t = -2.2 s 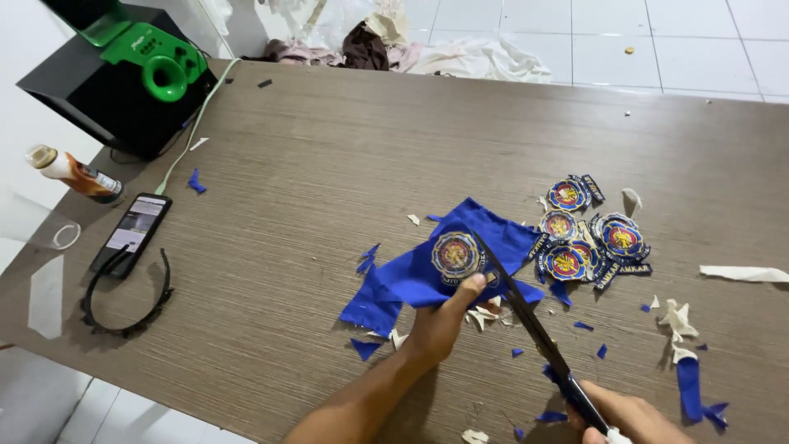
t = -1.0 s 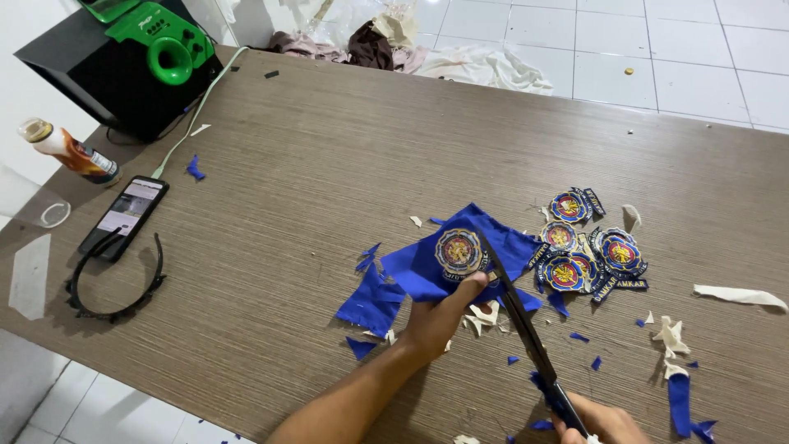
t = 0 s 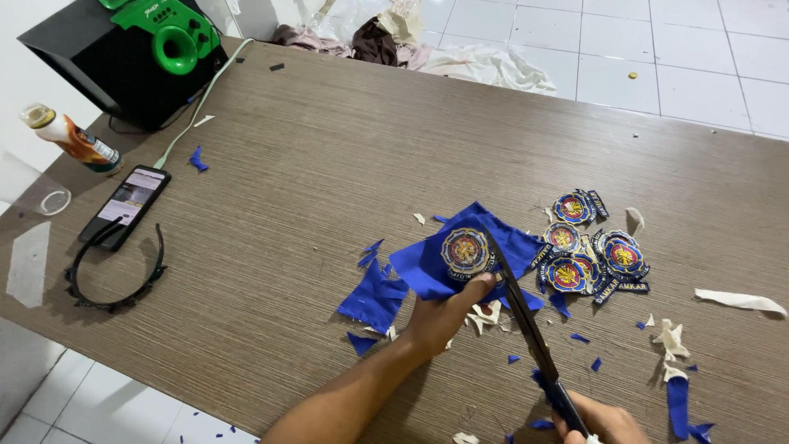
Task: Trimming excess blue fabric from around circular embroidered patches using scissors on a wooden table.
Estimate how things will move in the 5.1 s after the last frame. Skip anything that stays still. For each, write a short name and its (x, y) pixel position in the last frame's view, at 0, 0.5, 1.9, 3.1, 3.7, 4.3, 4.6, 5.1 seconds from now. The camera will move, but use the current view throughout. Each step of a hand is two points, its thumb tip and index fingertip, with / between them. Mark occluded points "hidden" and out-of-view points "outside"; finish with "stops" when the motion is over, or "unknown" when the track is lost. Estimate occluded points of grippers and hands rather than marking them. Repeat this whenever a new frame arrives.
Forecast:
large black scissors: (540, 352) (540, 350) (542, 352) (534, 349) (537, 345) (546, 350) (565, 337) (567, 334)
blue fabric with embroidered patch: (455, 258) (457, 258) (460, 263) (476, 273) (471, 265) (465, 261) (493, 284) (523, 305)
left hand: (490, 275)/(488, 260) (490, 276)/(492, 288) (496, 282)/(496, 283) (504, 285)/(497, 281) (495, 279)/(495, 270) (493, 284)/(477, 255) (525, 312)/(509, 282) (533, 328)/(527, 300)
right hand: (559, 423)/(568, 435) (557, 422)/(570, 435) (560, 423)/(574, 433) (551, 418)/outside (551, 422)/outside (553, 413)/outside (579, 393)/(553, 415) (585, 393)/(561, 413)

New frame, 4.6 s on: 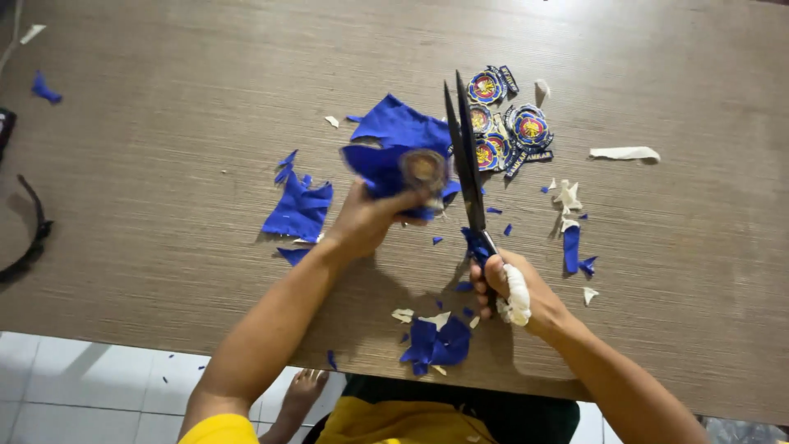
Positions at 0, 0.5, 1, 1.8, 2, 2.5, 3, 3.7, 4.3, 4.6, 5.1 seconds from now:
large black scissors: (476, 210) (476, 206) (476, 207) (480, 202) (482, 201) (481, 203) (476, 209) (465, 221) stops
blue fabric with embroidered patch: (404, 171) (432, 185) (435, 186) (438, 180) (439, 181) (435, 186) (378, 139) (399, 139) (402, 145) (406, 143) (408, 135)
left hand: (434, 192)/(421, 167) (441, 204)/(438, 181) (443, 194)/(429, 191) (448, 201)/(436, 184) (446, 202)/(435, 186) (430, 186)/(425, 189) (399, 156)/(385, 139) (406, 168)/(401, 157) (413, 181)/(402, 171) (411, 185)/(405, 167) (411, 186)/(376, 159)
right hand: (486, 253)/(471, 277) (490, 252)/(475, 274) (485, 242)/(473, 270) (495, 240)/(477, 268) (496, 236)/(477, 267) (497, 238)/(477, 266) (500, 271)/(485, 283) (491, 284)/(500, 291) (490, 288)/(505, 291) (496, 284)/(509, 289) (502, 288)/(510, 291)

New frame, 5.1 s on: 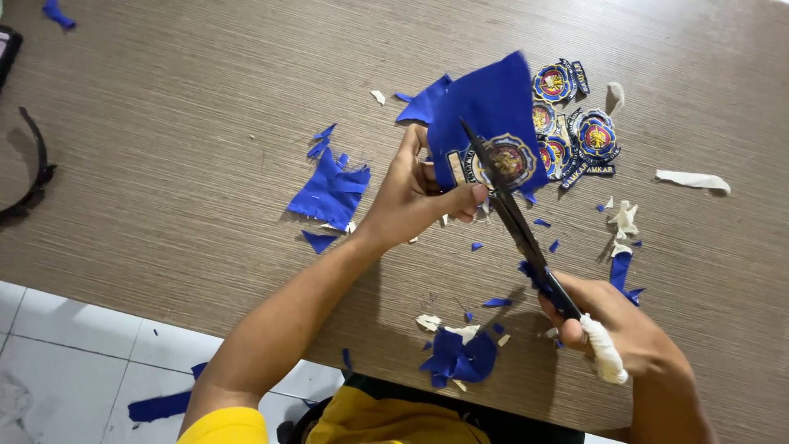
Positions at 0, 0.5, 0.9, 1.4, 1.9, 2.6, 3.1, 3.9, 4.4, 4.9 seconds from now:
large black scissors: (526, 243) (525, 245) (518, 236) (516, 234) (514, 233) (518, 231) (529, 227) (521, 229) stops
blue fabric with embroidered patch: (488, 136) (490, 142) (468, 136) (450, 162) (453, 173) (455, 159) (482, 184) (457, 176) (465, 181) (468, 181)
left hand: (482, 195)/(443, 157) (481, 196)/(436, 162) (481, 189)/(476, 193) (490, 199)/(477, 168) (490, 199)/(480, 177) (468, 171)/(463, 152) (488, 197)/(488, 181) (468, 180)/(474, 163) (476, 186)/(480, 166) (478, 190)/(484, 169)
right hand: (569, 327)/(564, 323) (558, 331)/(565, 320) (553, 321)/(540, 316) (557, 328)/(525, 319) (548, 332)/(520, 320) (549, 329)/(524, 319) (550, 324)/(529, 318) (541, 326)/(536, 323) (534, 315)/(529, 316) (530, 313)/(526, 316)

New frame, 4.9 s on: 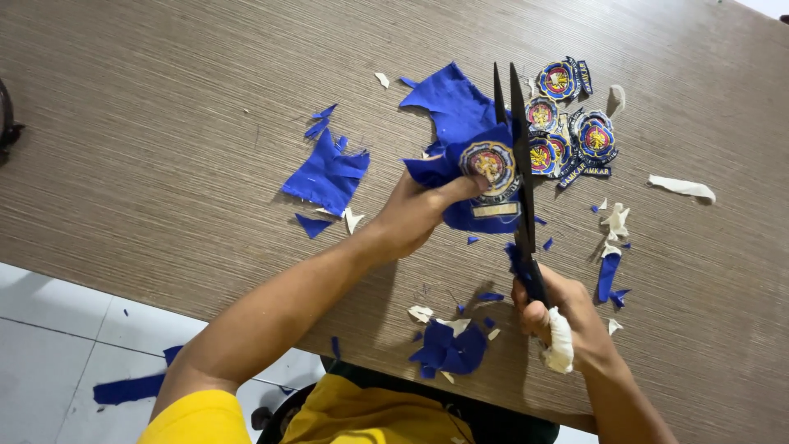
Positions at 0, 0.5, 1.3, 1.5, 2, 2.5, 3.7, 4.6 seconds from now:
blue fabric with embroidered patch: (475, 173) (460, 113) (465, 123) (463, 120) (471, 149) (463, 140) (474, 163) (465, 164)
left hand: (486, 182)/(490, 161) (458, 140)/(451, 118) (468, 151)/(465, 136) (469, 148)/(468, 138) (483, 168)/(483, 153) (473, 164)/(472, 152) (494, 183)/(496, 164) (487, 182)/(487, 163)
right hand: (532, 309)/(523, 312) (536, 313)/(535, 311) (553, 319)/(531, 311) (549, 319)/(534, 313) (552, 316)/(529, 305) (549, 330)/(533, 312) (551, 317)/(519, 309) (542, 324)/(517, 312)

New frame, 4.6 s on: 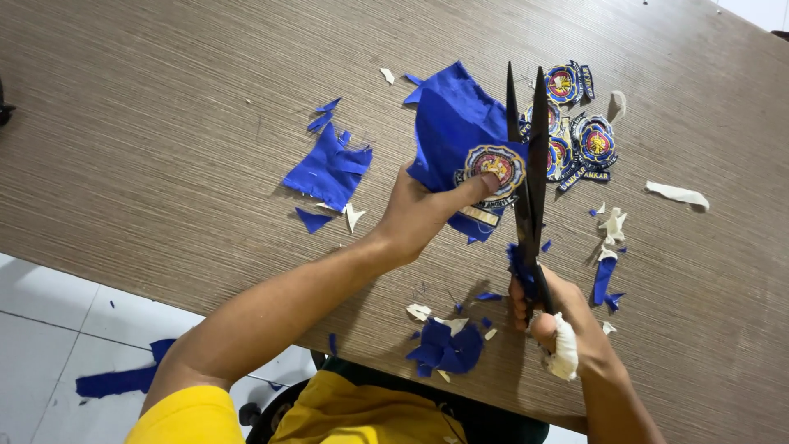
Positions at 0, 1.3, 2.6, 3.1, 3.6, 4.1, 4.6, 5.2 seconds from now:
large black scissors: (529, 222) (593, 370) outside outside outside outside outside outside
blue fabric with embroidered patch: (472, 163) (569, 262) outside (586, 421) (565, 439) (552, 431) (546, 421) outside
left hand: (495, 181)/(493, 163) (600, 275)/(599, 251) outside/(584, 382) (643, 435)/(554, 339) outside/(552, 353) outside/(526, 321) (606, 443)/(524, 333) outside/(543, 357)
right hand: (546, 324)/(518, 313) outside outside outside outside outside outside outside

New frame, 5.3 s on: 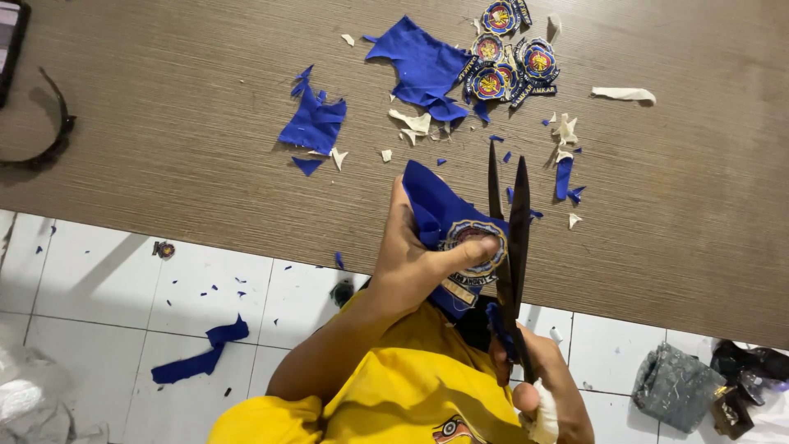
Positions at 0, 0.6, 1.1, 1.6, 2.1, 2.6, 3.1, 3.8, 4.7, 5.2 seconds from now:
large black scissors: (509, 286) (513, 303) (500, 291) (501, 292) (507, 297) (509, 303) (500, 295) (505, 270) (581, 196) (578, 235)
blue fabric with embroidered patch: (457, 238) (453, 234) (453, 241) (456, 244) (454, 238) (455, 243) (460, 248) (402, 196) (470, 232) (447, 173)
left hand: (490, 240)/(439, 191) (480, 258)/(452, 140) (486, 252)/(442, 155) (488, 254)/(446, 165) (477, 262)/(453, 148) (479, 268)/(449, 116) (490, 263)/(437, 140) (438, 202)/(425, 185) (458, 283)/(457, 257) (449, 213)/(448, 236)
right hand: (534, 388)/(501, 369) (549, 407)/(526, 385) (522, 390)/(491, 370) (518, 395)/(487, 369) (535, 407)/(510, 381) (536, 409)/(514, 383) (504, 390)/(485, 363) (490, 342)/(478, 342) (491, 259)/(510, 258) (514, 293)/(509, 287)

